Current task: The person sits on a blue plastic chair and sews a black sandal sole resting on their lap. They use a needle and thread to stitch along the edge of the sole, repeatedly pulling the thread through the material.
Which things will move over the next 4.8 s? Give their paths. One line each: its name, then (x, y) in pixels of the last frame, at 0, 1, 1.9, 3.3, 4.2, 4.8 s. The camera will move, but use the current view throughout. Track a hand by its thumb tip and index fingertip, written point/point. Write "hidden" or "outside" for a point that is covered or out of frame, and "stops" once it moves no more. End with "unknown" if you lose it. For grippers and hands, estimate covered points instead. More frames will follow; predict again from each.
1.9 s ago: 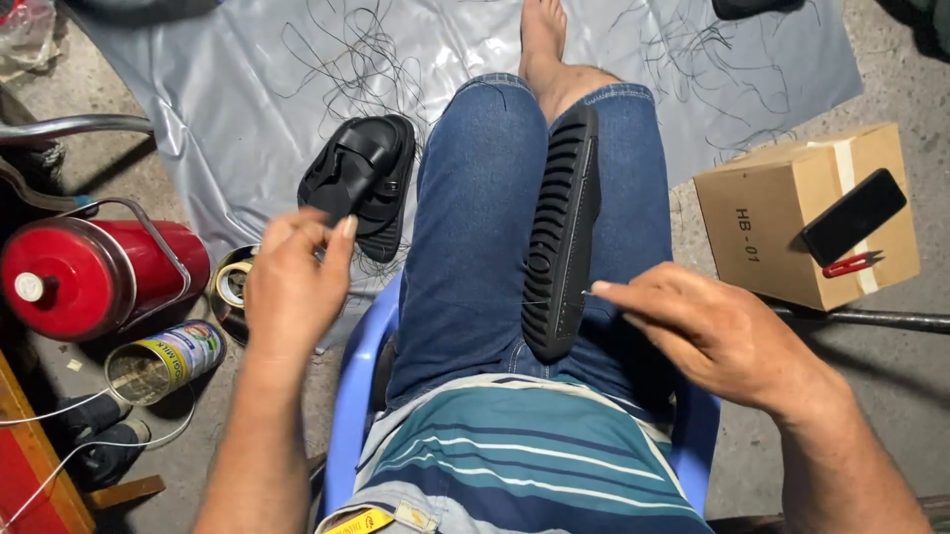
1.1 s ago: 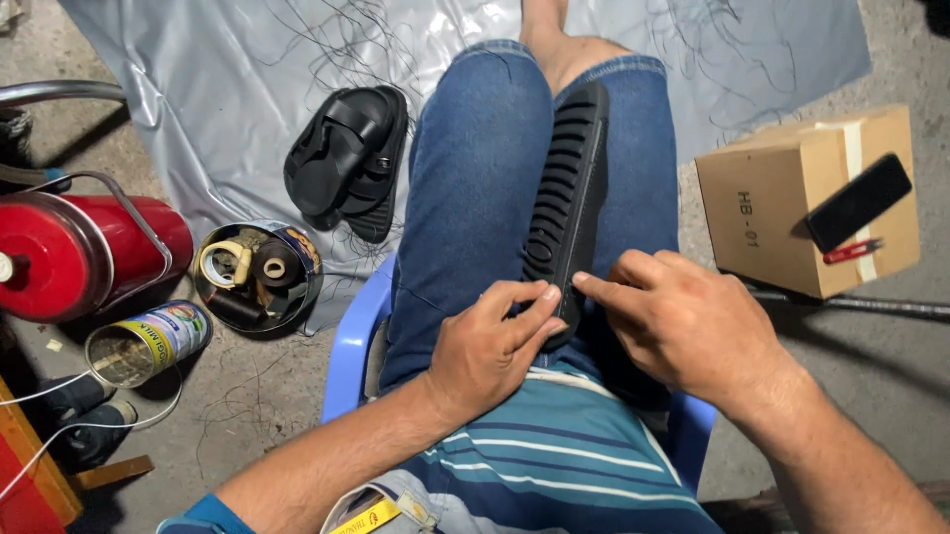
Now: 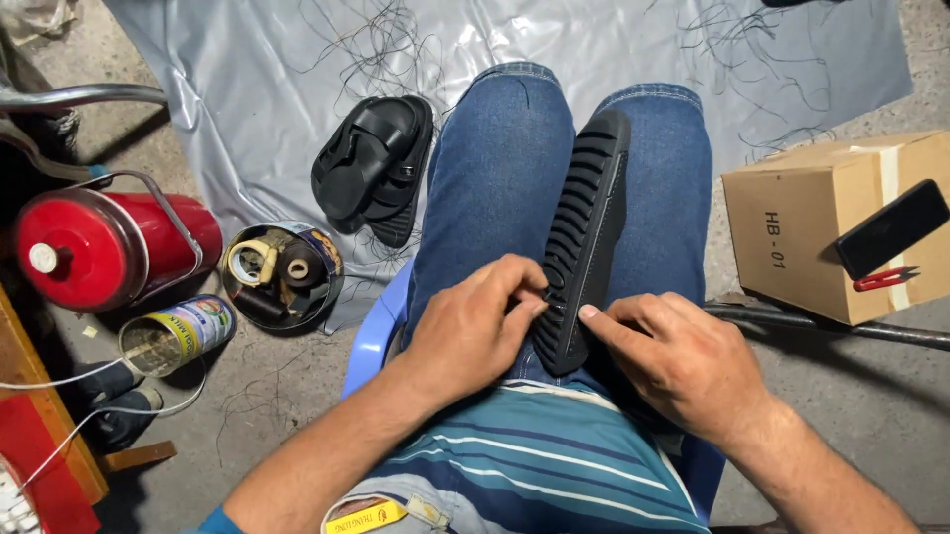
stitching awl needle: (579, 311) hidden (613, 321) (601, 300) (606, 299) (626, 303)
black sewing thread: (546, 303) hidden hidden hidden (542, 301) (585, 309)
left hand: (542, 309)/(549, 295) (584, 329)/(586, 321) (534, 368)/(553, 375) (578, 339)/(576, 307) (521, 326)/(524, 316) (550, 330)/(612, 285)
right hand: (617, 339)/(587, 310) (612, 342)/(598, 326) (620, 333)/(619, 322) (651, 340)/(607, 296) (623, 328)/(609, 298) (637, 348)/(610, 305)

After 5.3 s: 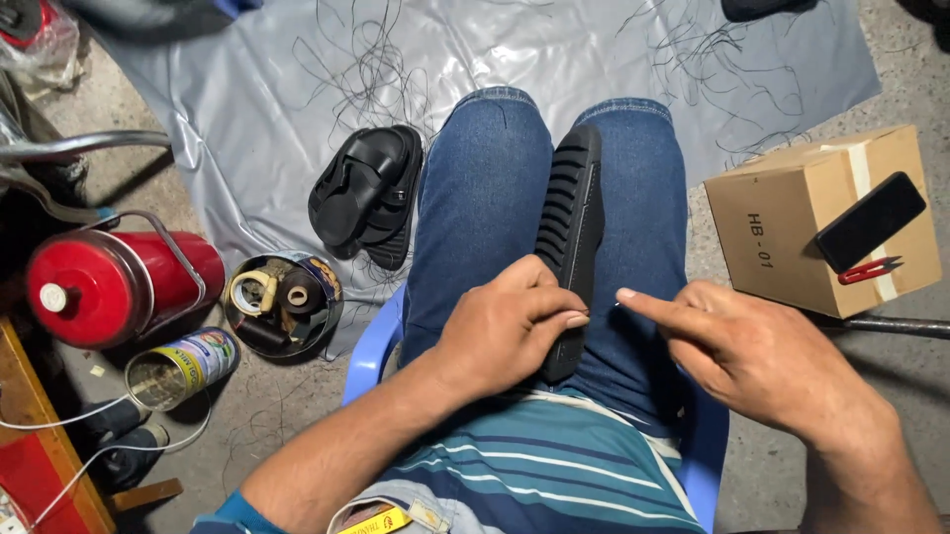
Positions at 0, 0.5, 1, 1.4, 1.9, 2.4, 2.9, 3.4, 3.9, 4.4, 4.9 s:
stitching awl needle: (619, 306) (601, 312) (616, 305) (628, 298) (612, 261) (581, 302) (581, 298) (578, 299) (575, 301) hidden hidden
black sewing thread: (601, 314) (581, 323) (559, 332) (539, 340) (513, 304) hidden hidden hidden hidden (606, 298) hidden
left hand: (581, 318)/(587, 311) (568, 347)/(569, 336) (534, 347)/(548, 299) (528, 406)/(557, 354) (448, 279)/(469, 294) (556, 342)/(550, 299) (561, 342)/(561, 312) (564, 345)/(565, 312) (544, 346)/(561, 338) (532, 327)/(584, 288) (581, 313)/(588, 310)
right hand: (671, 347)/(623, 290) (609, 314)/(610, 301) (643, 309)/(655, 265) (598, 291)/(596, 282) (635, 325)/(622, 270) (636, 331)/(590, 299) (616, 341)/(588, 299) (598, 315)/(589, 300) (611, 330)/(579, 297) (676, 354)/(624, 292) (614, 329)/(600, 293)

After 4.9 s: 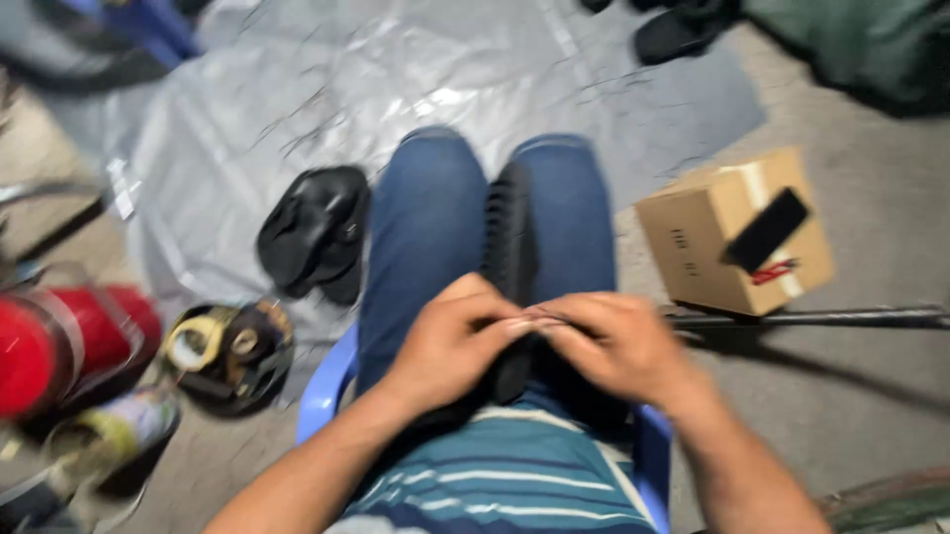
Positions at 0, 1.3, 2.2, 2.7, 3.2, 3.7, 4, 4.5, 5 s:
stitching awl needle: hidden (569, 305) (521, 317) (523, 315) (515, 310) (519, 311) (520, 314) (581, 298) (554, 328)
black sewing thread: hidden (469, 377) hidden hidden (385, 349) (455, 336) (496, 328) (562, 316) (524, 327)
left hand: (523, 324)/(529, 322) (457, 420)/(482, 393) (483, 341)/(482, 305) (503, 351)/(498, 323) (507, 351)/(501, 326) (465, 359)/(477, 353) (488, 324)/(497, 293) (532, 343)/(538, 297) (500, 323)/(506, 310)
right hand: (555, 337)/(539, 305) (541, 307)/(535, 300) (571, 335)/(528, 310) (572, 346)/(528, 310) (543, 318)/(525, 307) (555, 335)/(526, 311) (560, 336)/(528, 310) (635, 343)/(583, 293) (555, 331)/(541, 331)

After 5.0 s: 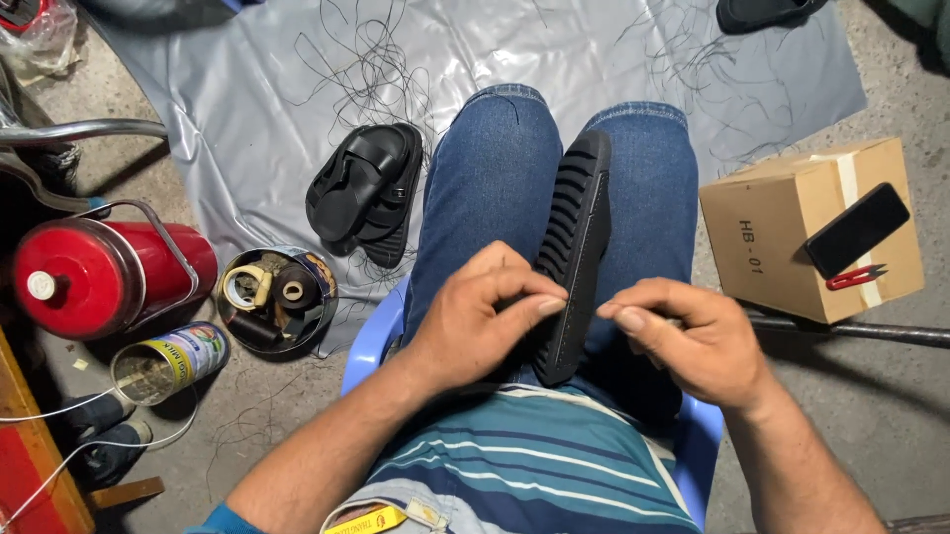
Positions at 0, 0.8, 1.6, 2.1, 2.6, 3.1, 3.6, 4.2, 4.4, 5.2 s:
stitching awl needle: (615, 313) hidden (625, 296) (581, 285) (582, 289) (575, 287) (578, 288) (665, 282) (640, 297) (643, 329)
black sewing thread: (583, 309) hidden (582, 293) (515, 291) hidden hidden hidden (628, 290) (627, 307) (588, 306)
left hand: (559, 302)/(567, 290) (516, 352)/(538, 325) (513, 323)/(558, 283) (480, 275)/(484, 242) (557, 321)/(555, 296) (565, 322)/(565, 298) (546, 335)/(564, 329) (546, 318)/(595, 274) (599, 330)/(607, 280) (554, 354)/(568, 343)
right hand: (615, 316)/(600, 315) (688, 293)/(681, 251) (597, 287)/(593, 285) (635, 320)/(590, 285) (631, 321)/(587, 287) (595, 302)/(592, 287) (611, 314)/(584, 287) (697, 344)/(650, 283) (698, 345)/(650, 287) (622, 341)/(621, 336)

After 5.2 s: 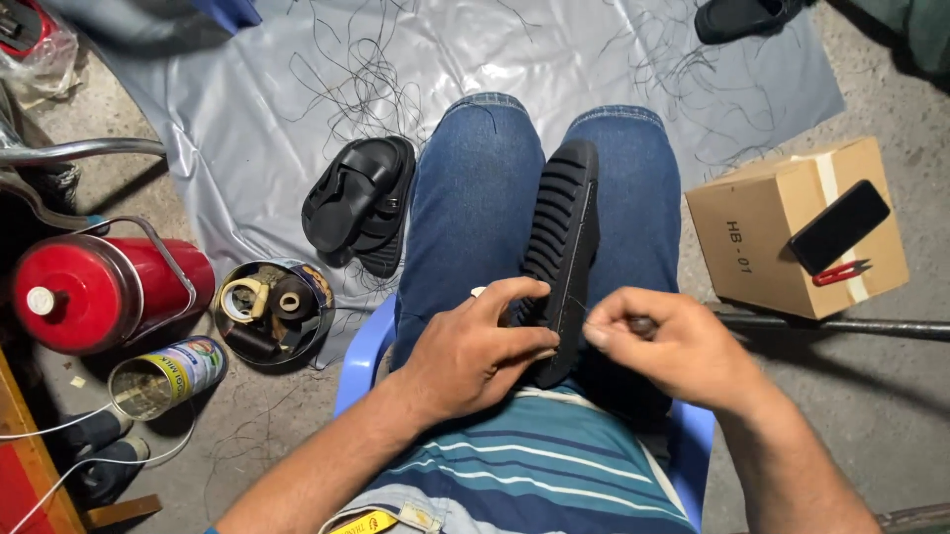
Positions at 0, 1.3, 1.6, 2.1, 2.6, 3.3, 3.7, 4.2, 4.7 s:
stitching awl needle: (629, 325) (589, 287) (578, 287) (577, 286) (576, 282) (574, 287) (608, 304) (652, 326) (600, 310)
black sewing thread: (574, 304) (469, 294) hidden hidden hidden hidden hidden (617, 300) (578, 305)
left hand: (542, 350)/(555, 340) (377, 220)/(383, 245) (548, 329)/(547, 280) (559, 326)/(549, 291) (558, 323)/(557, 294) (545, 338)/(562, 334) (543, 319)/(592, 272) (582, 303)/(592, 291) (556, 341)/(565, 328)
right hand: (609, 337)/(608, 333) (643, 319)/(602, 282) (627, 313)/(585, 283) (625, 310)/(581, 283) (607, 300)/(582, 280) (600, 312)/(583, 285) (626, 325)/(602, 294) (647, 348)/(631, 265) (591, 323)/(594, 313)

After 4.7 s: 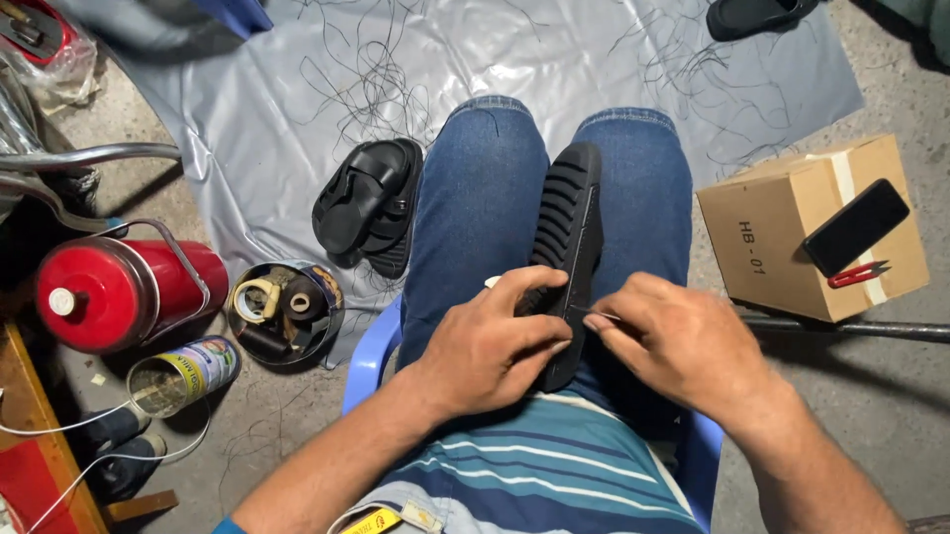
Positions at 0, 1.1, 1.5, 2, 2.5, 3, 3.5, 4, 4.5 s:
stitching awl needle: (601, 313) (764, 212) (581, 287) (579, 282) (577, 285) (576, 284) (579, 279) (567, 277) (623, 280)
black sewing thread: (579, 309) (627, 275) hidden hidden hidden hidden (527, 291) (568, 294) (611, 297)
left hand: (556, 344)/(565, 331) (426, 265)/(429, 292) (559, 333)/(554, 288) (560, 324)/(553, 288) (555, 324)/(549, 289) (557, 325)/(556, 296) (508, 314)/(516, 299) (535, 296)/(541, 265) (578, 320)/(587, 268)
right hand: (592, 326)/(596, 316) (756, 235)/(733, 214) (630, 317)/(591, 286) (632, 313)/(584, 279) (632, 310)/(583, 282) (620, 307)/(580, 280) (598, 301)/(585, 279) (604, 311)/(572, 278) (687, 334)/(632, 273)

